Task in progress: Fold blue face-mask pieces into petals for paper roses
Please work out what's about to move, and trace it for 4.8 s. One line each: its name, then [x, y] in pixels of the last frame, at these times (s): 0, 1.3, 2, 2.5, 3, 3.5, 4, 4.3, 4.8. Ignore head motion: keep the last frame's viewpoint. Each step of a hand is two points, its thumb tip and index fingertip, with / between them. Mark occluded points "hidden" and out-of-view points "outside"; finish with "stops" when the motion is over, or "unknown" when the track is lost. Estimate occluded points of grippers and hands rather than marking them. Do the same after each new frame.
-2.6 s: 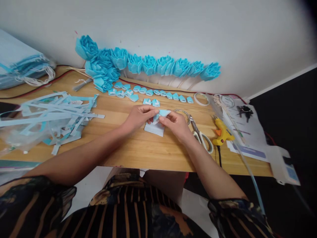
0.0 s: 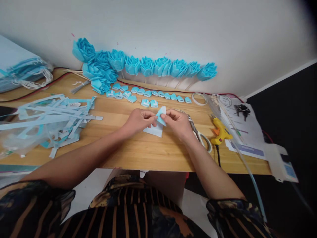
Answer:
left hand: [157, 117]/[155, 125] [159, 114]/[154, 118] [158, 112]/[153, 117] [161, 116]/[154, 118] [160, 115]/[152, 117] [160, 115]/[153, 119] [162, 120]/[156, 122] [161, 117]/[154, 120] [158, 110]/[153, 120]
right hand: [160, 115]/[162, 119] [160, 115]/[163, 119] [159, 116]/[163, 121] [159, 117]/[163, 122] [161, 114]/[163, 121] [159, 116]/[163, 123] [161, 115]/[162, 118] [167, 109]/[165, 118] [159, 117]/[165, 123]

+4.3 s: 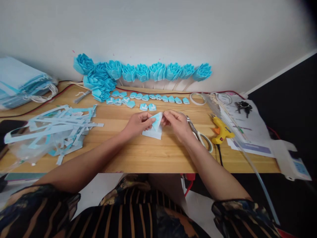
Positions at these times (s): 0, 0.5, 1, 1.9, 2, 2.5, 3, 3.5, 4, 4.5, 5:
blue face-mask piece: [157, 120] [156, 119] [157, 119] [157, 118] [156, 118] [156, 118] [157, 118] [157, 119] [157, 119] [155, 115] [153, 112]
left hand: [157, 120]/[152, 123] [155, 113]/[151, 123] [154, 114]/[150, 124] [152, 118]/[150, 121] [152, 118]/[150, 121] [152, 120]/[150, 121] [153, 117]/[151, 120] [157, 119]/[151, 123] [159, 121]/[151, 124] [156, 117]/[149, 122] [155, 115]/[148, 121]
right hand: [162, 112]/[162, 120] [156, 120]/[163, 125] [157, 120]/[163, 125] [158, 119]/[164, 124] [157, 119]/[164, 125] [157, 119]/[163, 124] [157, 119]/[164, 124] [156, 120]/[163, 126] [157, 120]/[162, 125] [162, 116]/[159, 111] [157, 121]/[154, 121]

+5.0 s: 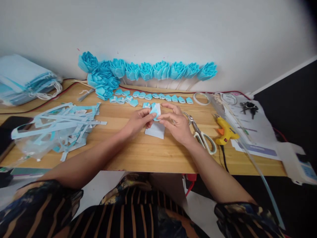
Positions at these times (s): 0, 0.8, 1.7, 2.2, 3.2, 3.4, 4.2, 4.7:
blue face-mask piece: [156, 111] [158, 113] [160, 121] [158, 122] [157, 120] [157, 121] [159, 121] [158, 118]
left hand: [159, 114]/[151, 120] [162, 117]/[151, 123] [162, 125]/[154, 129] [161, 124]/[154, 127] [163, 119]/[155, 124] [162, 119]/[154, 124] [162, 122]/[154, 126] [160, 116]/[153, 122]
right hand: [160, 120]/[157, 120] [160, 119]/[161, 113] [160, 120]/[160, 119] [162, 119]/[158, 120] [165, 118]/[154, 117] [164, 118]/[155, 115] [163, 118]/[159, 110] [167, 117]/[160, 109]

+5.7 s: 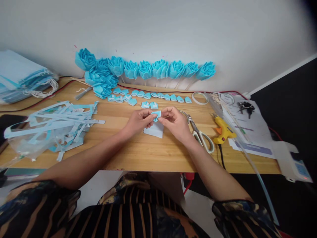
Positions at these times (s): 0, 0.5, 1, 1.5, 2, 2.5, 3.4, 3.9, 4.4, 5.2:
small white tape piece: hidden hidden hidden hidden hidden hidden [190, 119] [195, 121] [186, 117] [161, 117]
left hand: [160, 115]/[153, 121] [160, 116]/[152, 121] [159, 118]/[153, 120] [161, 119]/[153, 123] [160, 120]/[154, 122] [158, 118]/[151, 123] [160, 119]/[150, 122] [161, 120]/[152, 124] stops
right hand: [158, 119]/[161, 114] [160, 119]/[157, 110] [161, 117]/[157, 110] [161, 118]/[156, 111] [162, 118]/[155, 112] [189, 106]/[184, 99] [195, 123]/[193, 123] [198, 121]/[196, 123] [190, 120]/[187, 120] [165, 120]/[159, 118]

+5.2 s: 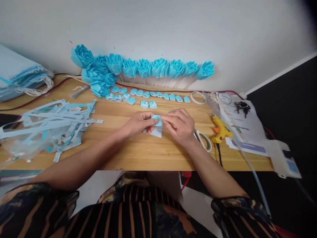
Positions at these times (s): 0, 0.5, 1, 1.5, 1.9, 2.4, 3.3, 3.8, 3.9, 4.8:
left hand: [160, 121]/[153, 125] [160, 120]/[153, 124] [161, 120]/[154, 123] [155, 115]/[152, 119] [158, 119]/[153, 124] [161, 120]/[156, 122] [160, 125]/[154, 128] [160, 123]/[152, 126] stops
right hand: [164, 120]/[158, 118] [164, 120]/[157, 119] [162, 121]/[156, 121] [162, 122]/[155, 119] [160, 122]/[157, 111] [161, 119]/[158, 108] [159, 120]/[156, 110] [198, 105]/[194, 102] [196, 114]/[193, 112] [195, 118]/[192, 119]

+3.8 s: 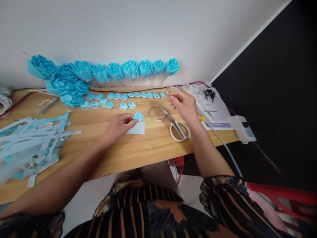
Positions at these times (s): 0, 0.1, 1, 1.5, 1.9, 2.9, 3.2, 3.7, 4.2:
small white tape piece: hidden hidden [169, 111] [145, 114] [141, 115] [140, 114] [140, 115] hidden hidden
right hand: [170, 99]/[166, 97] [171, 107]/[168, 106] [171, 111]/[170, 112] [148, 115]/[144, 115] [145, 114]/[141, 115] [145, 114]/[141, 115] [145, 115]/[141, 116] [144, 117]/[138, 117] [147, 112]/[140, 104]

